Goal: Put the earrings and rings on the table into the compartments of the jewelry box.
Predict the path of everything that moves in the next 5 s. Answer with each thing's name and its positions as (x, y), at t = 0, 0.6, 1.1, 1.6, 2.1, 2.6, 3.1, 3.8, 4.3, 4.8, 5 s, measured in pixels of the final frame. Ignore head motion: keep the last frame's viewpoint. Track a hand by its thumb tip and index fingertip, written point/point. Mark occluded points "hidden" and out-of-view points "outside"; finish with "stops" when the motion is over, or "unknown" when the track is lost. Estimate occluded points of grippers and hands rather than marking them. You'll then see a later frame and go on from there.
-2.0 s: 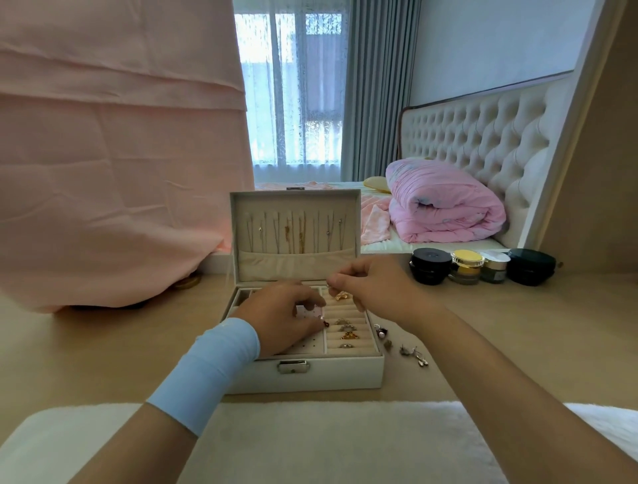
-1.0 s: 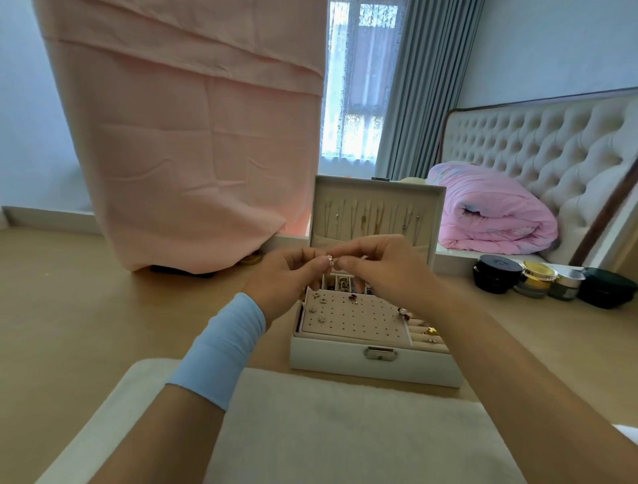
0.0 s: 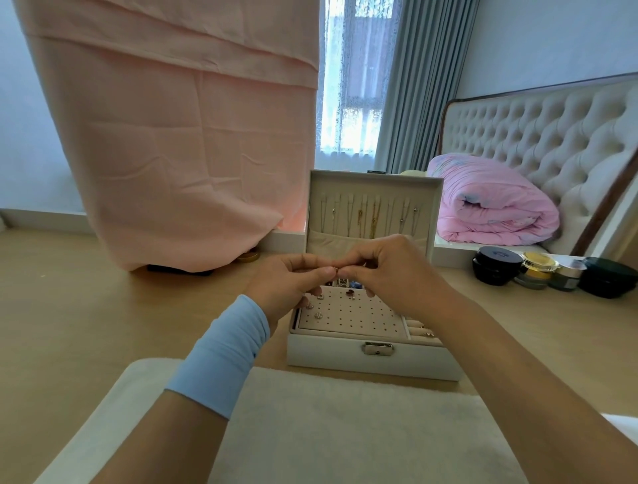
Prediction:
small silver stud earring: (337, 269) hidden hidden (329, 308) stops
red earring with pearl: (402, 308) (402, 308) (402, 308) (378, 290) (351, 270) (348, 260) (348, 255) (366, 286) (369, 295) stops
left hand: (334, 271)/(336, 266) (316, 299)/(322, 299) (334, 296)/(334, 296) (335, 284)/(342, 284) (346, 271)/(350, 269) (338, 256)/(350, 268) (342, 254)/(353, 268) (354, 277)/(362, 275) (350, 286)/(357, 284) (366, 288)/(374, 287) (393, 272)/(399, 269)
right hand: (336, 271)/(330, 266) (323, 298)/(321, 296) (369, 265)/(354, 267) (385, 296)/(376, 295) (354, 251)/(351, 267) (351, 268)/(341, 254) (352, 265)/(342, 249) (369, 280)/(366, 281) (374, 287)/(361, 287) (393, 271)/(380, 275) (438, 270)/(424, 270)

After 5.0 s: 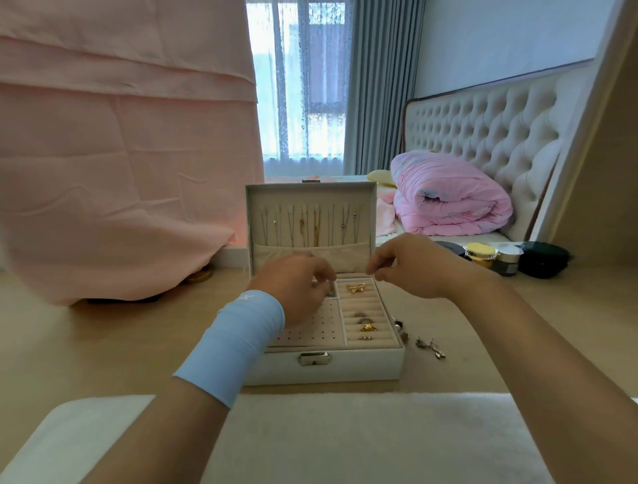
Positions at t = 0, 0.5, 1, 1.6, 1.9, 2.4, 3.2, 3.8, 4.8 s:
small silver stud earring: (433, 346) (433, 346) (422, 303) hidden hidden hidden (331, 326) (331, 326) hidden
gold flower stud earring: (421, 344) (421, 344) (421, 344) (421, 344) (423, 343) (380, 316) (299, 264) (282, 281) (288, 316)
left hand: (330, 279)/(338, 275) (423, 302)/(428, 309) (431, 311)/(426, 300) (409, 286)/(409, 281) (393, 304)/(398, 303) (352, 307)/(361, 298) (297, 268)/(297, 264) (281, 280)/(283, 281) (272, 312)/(276, 312)
right hand: (375, 271)/(363, 273) (435, 339)/(427, 332) (422, 303)/(425, 313) (415, 291)/(413, 297) (424, 343)/(419, 337) (394, 290)/(395, 295) (294, 270)/(289, 255) (282, 282)/(280, 283) (284, 313)/(289, 311)

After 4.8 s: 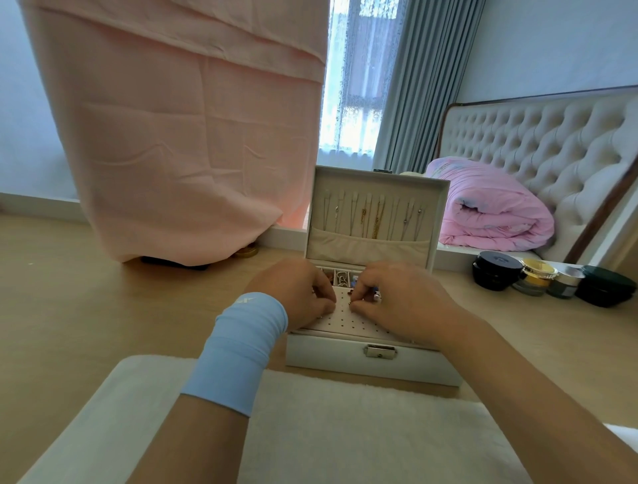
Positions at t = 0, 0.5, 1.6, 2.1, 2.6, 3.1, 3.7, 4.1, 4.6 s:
small silver stud earring: hidden hidden (373, 269) (366, 262) (358, 261) (349, 268) (338, 312) (342, 320) hidden
left hand: (334, 298)/(337, 299) (334, 275)/(348, 278) (367, 269)/(368, 264) (362, 265)/(362, 269) (352, 259)/(362, 255) (346, 270)/(351, 272) (335, 299)/(339, 299) (336, 294)/(343, 296) (415, 289)/(418, 288)
right hand: (347, 301)/(350, 300) (361, 300)/(351, 304) (375, 261)/(372, 271) (371, 258)/(363, 258) (366, 259)/(361, 250) (353, 266)/(346, 262) (338, 310)/(336, 308) (347, 312)/(340, 318) (464, 308)/(457, 307)

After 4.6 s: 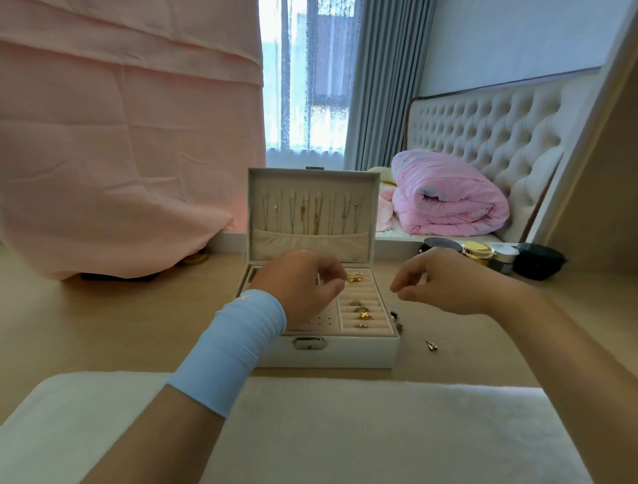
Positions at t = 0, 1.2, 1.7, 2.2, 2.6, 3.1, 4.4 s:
small dark red earring: (432, 346) (418, 291) (379, 285) (335, 278) (297, 272) (295, 275) (295, 285)
gold flower stud earring: (400, 328) (400, 328) (399, 328) (352, 293) (322, 304) (322, 304) hidden
left hand: (344, 279)/(349, 278) (409, 285)/(408, 279) (385, 271)/(391, 271) (334, 271)/(346, 266) (293, 274)/(300, 269) (282, 265)/(292, 259) (300, 277)/(296, 275)
right hand: (396, 294)/(390, 293) (419, 290)/(411, 295) (400, 326)/(402, 328) (353, 291)/(356, 294) (319, 286)/(315, 282) (301, 274)/(298, 275) (298, 277)/(295, 277)

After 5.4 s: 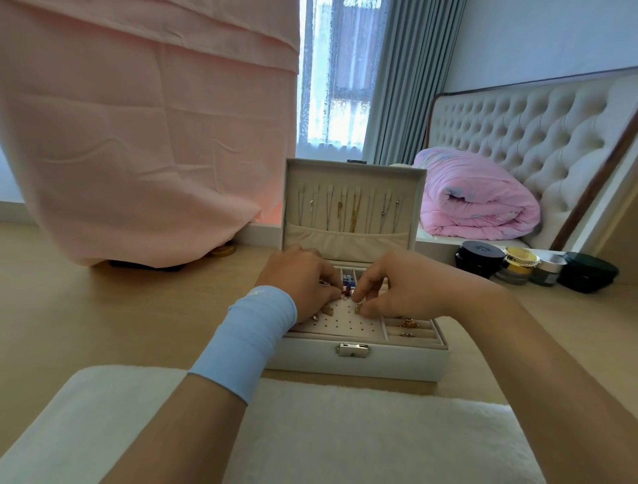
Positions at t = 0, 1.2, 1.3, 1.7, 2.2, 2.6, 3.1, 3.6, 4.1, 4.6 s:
gold flower stud earring: (359, 308) (332, 261) (338, 268) (335, 311) (337, 318) stops
red earring with pearl: hidden hidden hidden hidden hidden hidden hidden (445, 295) (420, 256) (345, 241)
left hand: (344, 284)/(345, 282) (332, 266)/(338, 262) (328, 278)/(340, 271) (334, 301)/(338, 301) (329, 299)/(337, 303) (340, 301)/(343, 300) (437, 277)/(438, 279) (448, 285)/(448, 270) (417, 265)/(410, 258) (344, 242)/(351, 233)
right hand: (357, 310)/(350, 304) (332, 263)/(329, 252) (340, 272)/(330, 265) (335, 308)/(329, 306) (338, 317)/(338, 319) (360, 292)/(348, 296) (426, 323)/(419, 306) (442, 291)/(438, 295) (415, 255)/(407, 259) (379, 258)/(376, 258)

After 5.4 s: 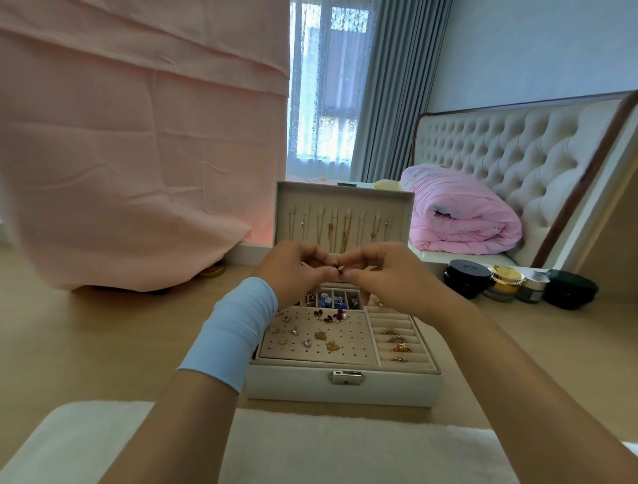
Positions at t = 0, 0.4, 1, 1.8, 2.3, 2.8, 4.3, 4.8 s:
red earring with pearl: (340, 269) (354, 271) (363, 272) (359, 271) (349, 316) (342, 316) (349, 317) (353, 322)
left hand: (337, 271)/(337, 266) (351, 261)/(352, 262) (359, 269)/(365, 263) (354, 274)/(358, 282) (337, 308)/(348, 305) (337, 307)/(347, 304) (340, 310)/(348, 302) (306, 254)/(316, 245)
right hand: (342, 272)/(334, 263) (359, 261)/(357, 255) (361, 262)/(359, 263) (359, 278)/(355, 269) (352, 326)/(347, 319) (343, 325)/(346, 320) (355, 312)/(343, 314) (376, 270)/(366, 265)

